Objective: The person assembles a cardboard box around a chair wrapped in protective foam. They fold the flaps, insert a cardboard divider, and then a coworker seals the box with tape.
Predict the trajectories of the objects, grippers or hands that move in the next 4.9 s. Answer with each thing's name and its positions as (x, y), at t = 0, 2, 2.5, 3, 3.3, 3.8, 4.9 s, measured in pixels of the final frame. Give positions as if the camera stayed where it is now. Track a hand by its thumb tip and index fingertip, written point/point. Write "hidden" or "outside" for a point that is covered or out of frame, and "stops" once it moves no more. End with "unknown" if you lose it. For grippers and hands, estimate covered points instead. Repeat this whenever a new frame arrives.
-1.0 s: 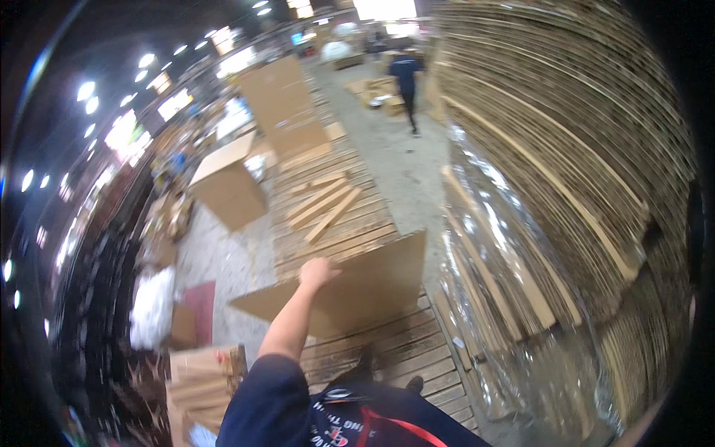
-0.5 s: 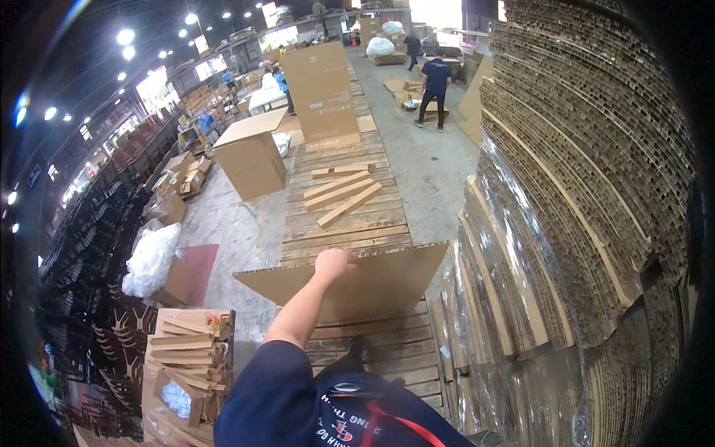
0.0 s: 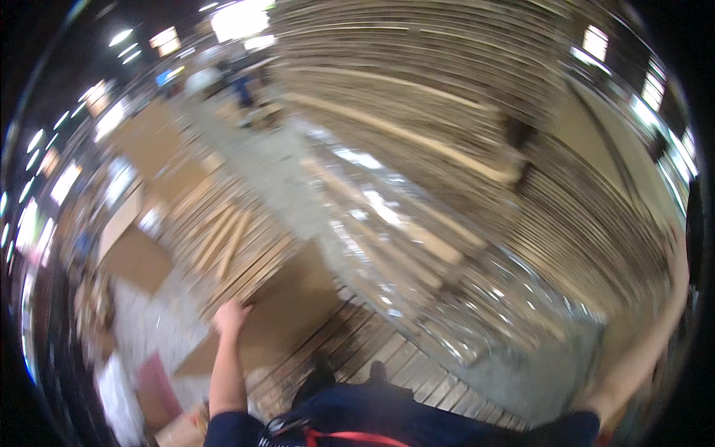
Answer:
honeycomb cardboard sheet: (274, 307) (252, 339) (209, 351) (205, 331) (188, 322) (181, 316) (149, 245)
honeycomb cardboard sheet: (637, 212) hidden hidden hidden (177, 294) (205, 304) (159, 260)
left hand: (255, 304)/(242, 303) (244, 326)/(241, 321) (200, 327)/(201, 323) (193, 306)/(196, 303) (190, 300)/(194, 294) (191, 288)/(205, 289) (113, 266)/(108, 258)

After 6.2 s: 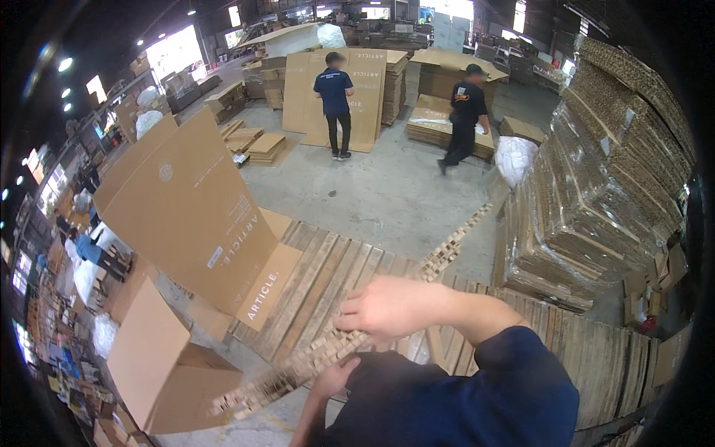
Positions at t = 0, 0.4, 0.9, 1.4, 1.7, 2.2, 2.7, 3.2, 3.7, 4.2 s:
honeycomb cardboard sheet: (346, 336) (230, 286) (187, 231) (210, 187) (210, 191) (217, 189) (213, 196) (216, 192) (217, 193) (220, 198)
honeycomb cardboard sheet: (355, 351) (258, 308) (208, 249) (218, 198) (223, 189) (228, 186) (222, 193) (224, 191) (224, 192) (226, 198)
large printed cardboard box: (195, 212) (195, 212) (195, 212) (195, 212) (162, 144) (174, 138) (176, 141) (172, 140) (176, 138) (167, 162)
left hand: (358, 358)/(357, 353) (275, 329)/(281, 328) (226, 253)/(232, 255) (200, 211)/(210, 204) (169, 159)/(168, 151) (197, 129)/(190, 136) (188, 144)/(179, 146) (190, 134)/(186, 137) (197, 131)/(193, 130) (171, 163)/(163, 171)
right hand: (372, 338)/(347, 321) (246, 288)/(236, 282) (195, 230)/(186, 226) (201, 216)/(193, 208) (195, 219)/(188, 214) (188, 213)/(184, 214) (192, 214)/(185, 216) (194, 214)/(187, 216) (192, 213)/(189, 215) (207, 223)/(202, 222)

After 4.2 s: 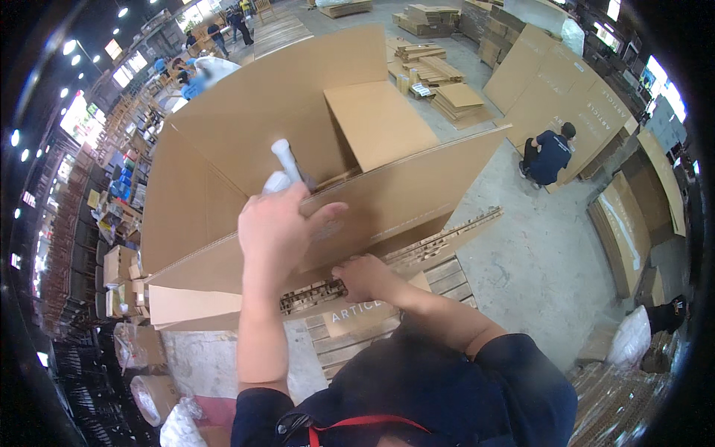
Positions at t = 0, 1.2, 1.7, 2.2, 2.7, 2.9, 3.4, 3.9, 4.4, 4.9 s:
honeycomb cardboard sheet: (391, 258) (399, 229) (394, 246) (404, 303) (413, 359) (405, 362) (408, 340) (395, 322) (384, 315) (384, 315)
honeycomb cardboard sheet: (400, 268) (420, 249) (408, 258) (388, 351) (419, 382) (418, 383) (420, 365) (403, 330) (388, 326) (388, 326)
large printed cardboard box: (318, 184) (293, 178) (288, 186) (327, 209) (314, 224) (329, 219) (320, 192) (300, 214) (313, 203) (324, 183)
left hand: (327, 198)/(298, 203) (328, 147)/(308, 160) (292, 142)/(274, 164) (379, 350)/(365, 324) (377, 362)/(376, 333) (377, 360)/(388, 338) (368, 329)/(383, 308) (342, 320)/(345, 316) (322, 296)/(317, 290) (331, 283)/(325, 284)
right hand: (347, 296)/(339, 277) (314, 273)/(316, 269) (314, 289)/(314, 283) (345, 322)/(341, 310) (369, 410)/(362, 394) (373, 410)/(369, 395) (375, 384)/(369, 377) (351, 349)/(340, 335) (330, 302)/(326, 288) (352, 226)/(355, 210)

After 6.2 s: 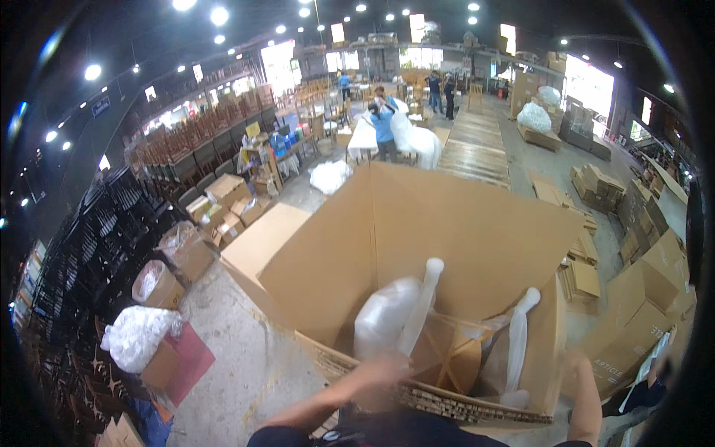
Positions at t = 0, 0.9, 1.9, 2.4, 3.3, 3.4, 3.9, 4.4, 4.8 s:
large printed cardboard box: (430, 302) (461, 315) (456, 320) (446, 318) (444, 342) (442, 346) (470, 338) (466, 361) (425, 346)
left hand: (416, 365)/(411, 361) (418, 318)/(410, 287) (365, 243)/(361, 229) (390, 219)/(391, 206) (420, 332)/(432, 301) (430, 302)/(440, 274) (481, 186)/(484, 164) (465, 280)/(458, 273) (463, 258)/(456, 256)
right hand: (557, 361)/(557, 366) (554, 348)/(561, 344) (550, 351)/(550, 350) (554, 355)/(553, 356) (568, 365)/(567, 365) (565, 373)/(567, 374) (558, 373)/(556, 373) (557, 374)/(556, 374) (551, 375)/(554, 376)

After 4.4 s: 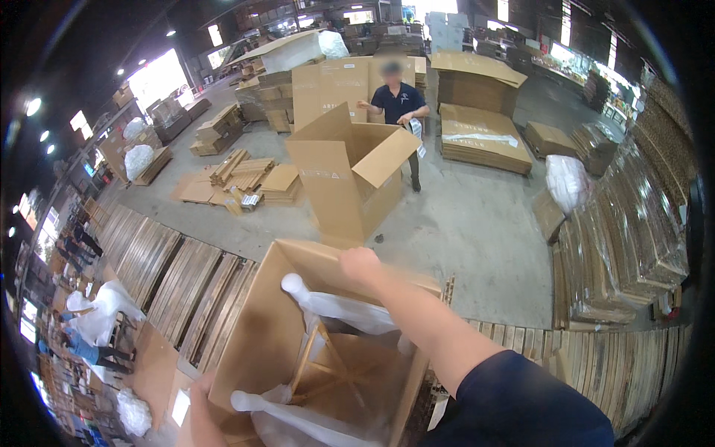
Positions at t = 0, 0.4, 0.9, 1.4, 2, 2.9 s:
honeycomb cardboard sheet: (374, 415) (374, 415) (425, 416) (432, 438) outside outside
large printed cardboard box: (318, 352) (301, 396) (299, 397) (306, 402) (323, 411) (323, 411)
left hand: (224, 364)/(218, 365) (201, 363)/(199, 367) (428, 430)/(410, 420) (436, 441)/outside outside outside
right hand: (345, 265)/(345, 264) (345, 268)/(348, 263) (352, 266)/(350, 260) (368, 278)/(361, 261) (475, 434)/(464, 434) (496, 440)/(484, 437)

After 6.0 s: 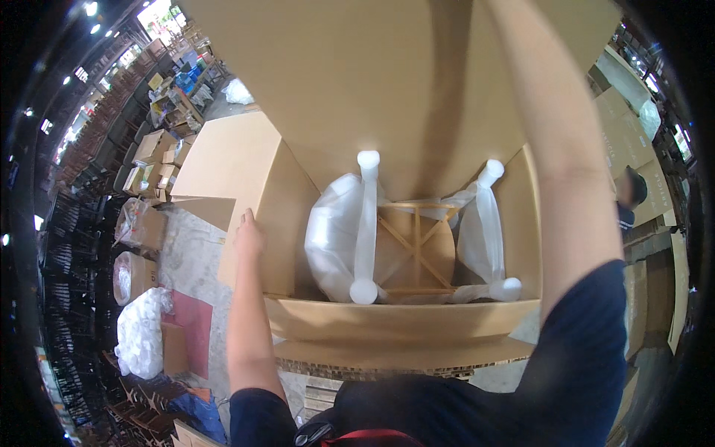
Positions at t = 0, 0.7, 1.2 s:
honeycomb cardboard sheet: (397, 78) (397, 158) (420, 169)
large printed cardboard box: (402, 240) (396, 219) (420, 243)
left hand: (260, 228)/(247, 204) (265, 231)/(251, 206) (324, 302)/(328, 284)
right hand: outside (405, 144)/(416, 117) (417, 388)/(417, 374)

